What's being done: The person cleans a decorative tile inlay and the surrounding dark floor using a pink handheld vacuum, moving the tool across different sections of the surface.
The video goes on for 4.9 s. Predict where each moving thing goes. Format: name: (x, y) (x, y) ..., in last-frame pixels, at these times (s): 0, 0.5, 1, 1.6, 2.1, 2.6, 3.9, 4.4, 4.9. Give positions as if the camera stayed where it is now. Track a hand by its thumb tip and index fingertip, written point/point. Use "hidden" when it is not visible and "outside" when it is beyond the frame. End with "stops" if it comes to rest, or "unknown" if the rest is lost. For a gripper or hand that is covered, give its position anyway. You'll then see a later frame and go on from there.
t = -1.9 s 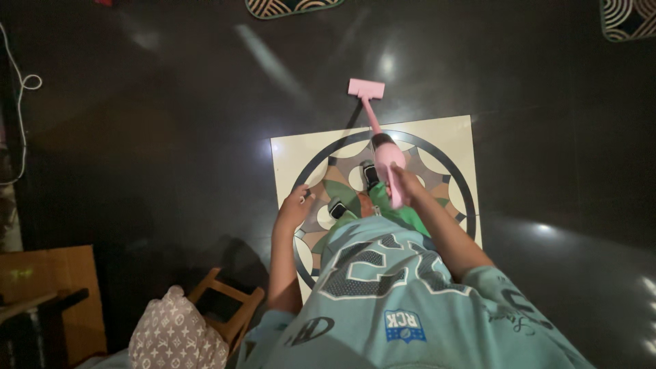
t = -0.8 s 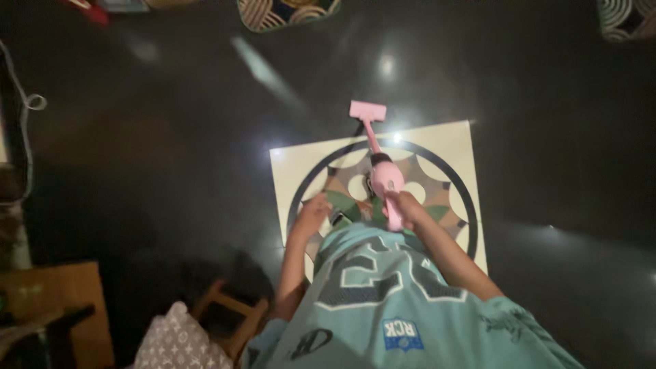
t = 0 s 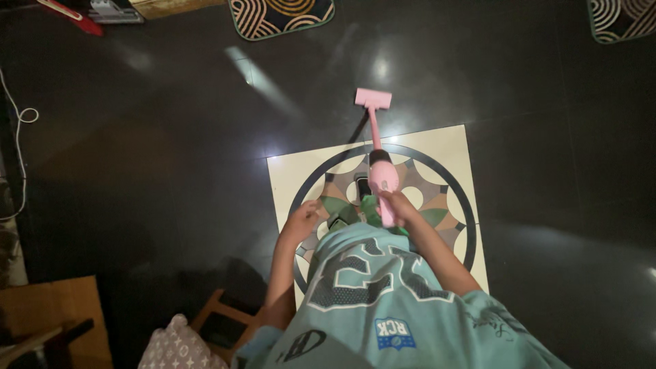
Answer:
pink handheld stick vacuum: (380, 158) (393, 154) (404, 114) (403, 103) (375, 118) (370, 125) (432, 82) (438, 78) (404, 79)
left hand: (318, 213)/(316, 201) (321, 202)/(317, 193) (333, 172)/(329, 162) (320, 151)/(319, 142) (282, 119)/(285, 119) (293, 183)/(301, 184) (341, 109)/(340, 107) (337, 102)/(337, 104) (300, 83)/(303, 85)
right hand: (381, 192)/(380, 198) (397, 186)/(395, 194) (406, 141)/(403, 150) (409, 135)/(404, 143) (371, 149)/(363, 159) (360, 159)/(354, 167) (419, 104)/(410, 111) (424, 100)/(416, 107) (391, 96)/(382, 102)

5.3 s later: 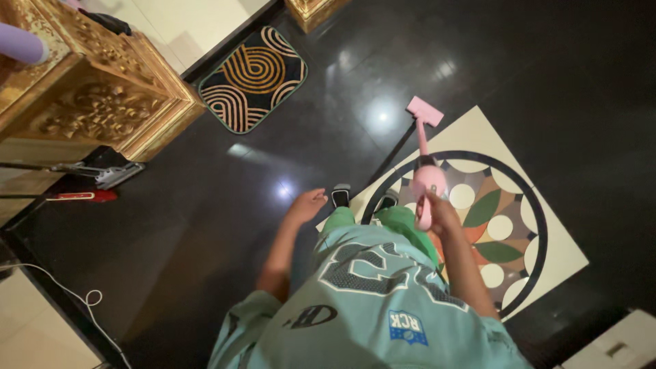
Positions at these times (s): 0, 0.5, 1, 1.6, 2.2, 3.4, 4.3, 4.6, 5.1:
pink handheld stick vacuum: (426, 162) (427, 165) (399, 224) (423, 178) (414, 179) (418, 174) (418, 183) (414, 176) (418, 170)
left hand: (326, 198)/(323, 190) (335, 208)/(333, 197) (318, 249)/(317, 238) (319, 215)/(319, 204) (314, 176)/(313, 166) (333, 212)/(333, 194) (328, 204)/(332, 189) (327, 191)/(326, 175) (323, 175)/(324, 161)
right hand: (428, 190)/(421, 198) (425, 184)/(419, 191) (392, 254)/(386, 263) (416, 198)/(411, 204) (417, 206)/(407, 212) (414, 195)/(406, 202) (418, 204)/(410, 210) (408, 201)/(399, 208) (423, 196)/(406, 202)

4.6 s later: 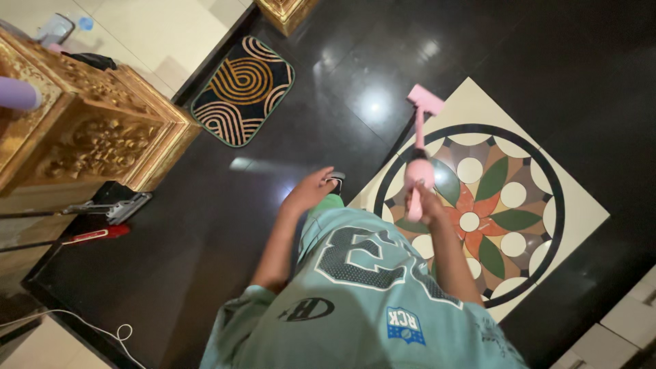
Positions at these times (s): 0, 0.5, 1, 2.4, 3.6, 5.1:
pink handheld stick vacuum: (419, 155) (423, 148) (443, 109) (463, 82) (446, 117) (432, 115)
left hand: (336, 183)/(332, 168) (329, 168)/(327, 155) (335, 154)/(331, 141) (377, 138)/(369, 128) (362, 143)/(354, 133) (364, 150)/(357, 141)
right hand: (418, 180)/(410, 189) (432, 173)/(417, 181) (449, 130)/(434, 140) (463, 103)/(453, 115) (455, 137)/(443, 152) (447, 139)/(440, 154)

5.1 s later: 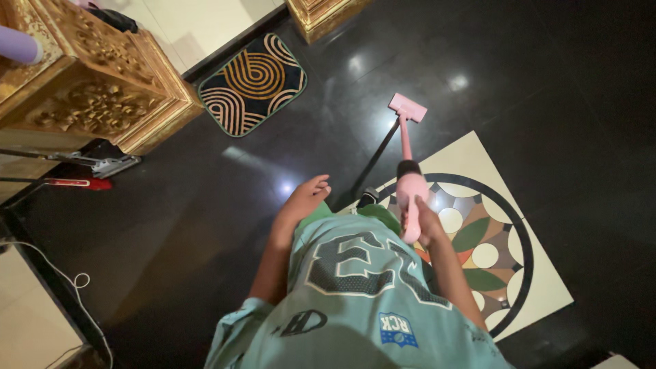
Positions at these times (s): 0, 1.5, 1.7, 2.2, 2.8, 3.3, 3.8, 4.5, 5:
pink handheld stick vacuum: (409, 169) (388, 207) (384, 194) (320, 230) (309, 210) (313, 285) (325, 254) (329, 257) (333, 303)
left hand: (329, 188)/(328, 175) (386, 229)/(387, 231) (378, 217)/(367, 207) (314, 263)/(307, 267) (315, 242)/(306, 240) (325, 321)/(319, 325) (338, 282)/(327, 281) (344, 284)/(330, 282) (348, 341)/(344, 345)
right hand: (417, 196)/(406, 208) (389, 239)/(383, 249) (388, 246)/(387, 242) (389, 246)/(386, 241) (378, 265)/(375, 255) (393, 275)/(388, 263) (411, 290)/(410, 273) (408, 300)/(405, 281) (415, 297)/(412, 278)

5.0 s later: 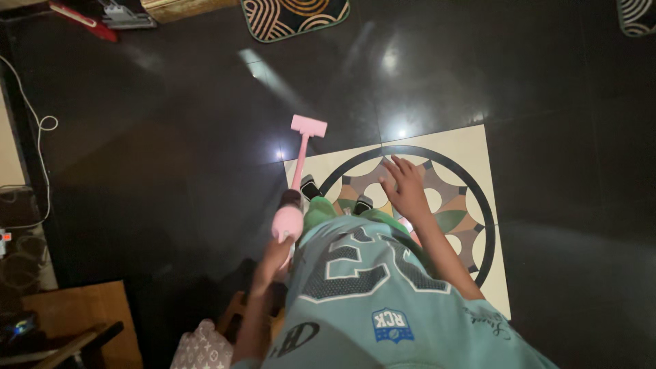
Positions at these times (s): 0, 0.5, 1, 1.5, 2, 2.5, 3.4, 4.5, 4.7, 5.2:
pink handheld stick vacuum: (292, 198) (302, 155) (296, 164) (291, 183) (299, 148) (281, 208) (275, 212) (265, 198) (262, 174) (248, 171)
left hand: (293, 235)/(286, 244) (307, 185)/(296, 191) (293, 190)/(287, 201) (284, 213)/(288, 234) (290, 172)/(291, 189) (280, 246)/(280, 257) (277, 252)/(276, 263) (279, 237)/(274, 234) (272, 210)/(270, 205) (254, 208)/(252, 209)
right hand: (381, 180)/(385, 162) (378, 180)/(382, 160) (377, 179)/(383, 161) (375, 180)/(380, 164) (374, 179)/(379, 162) (353, 180)/(353, 163) (351, 182)/(350, 165) (330, 161)/(331, 144) (319, 156)/(320, 138) (300, 153)/(302, 136)

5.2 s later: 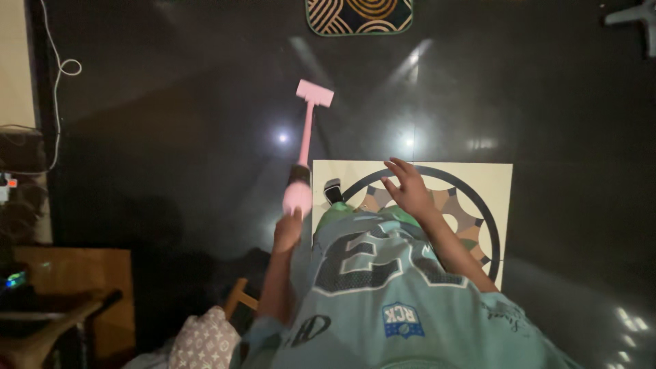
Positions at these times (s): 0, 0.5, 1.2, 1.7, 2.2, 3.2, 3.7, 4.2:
pink handheld stick vacuum: (300, 174) (296, 168) (283, 189) (280, 108) (272, 111) (214, 59) (227, 30) (205, 17)
left hand: (302, 214)/(296, 212) (296, 207)/(290, 204) (291, 229)/(287, 234) (288, 145)/(284, 141) (276, 142)/(276, 160) (212, 91)/(216, 114) (232, 62)/(234, 76) (200, 47)/(202, 65)
right hand: (382, 180)/(385, 162) (350, 162)/(350, 143) (325, 115)/(321, 96) (346, 94)/(341, 76) (330, 74)/(329, 57) (258, 48)/(256, 30) (260, 12)/outside outside

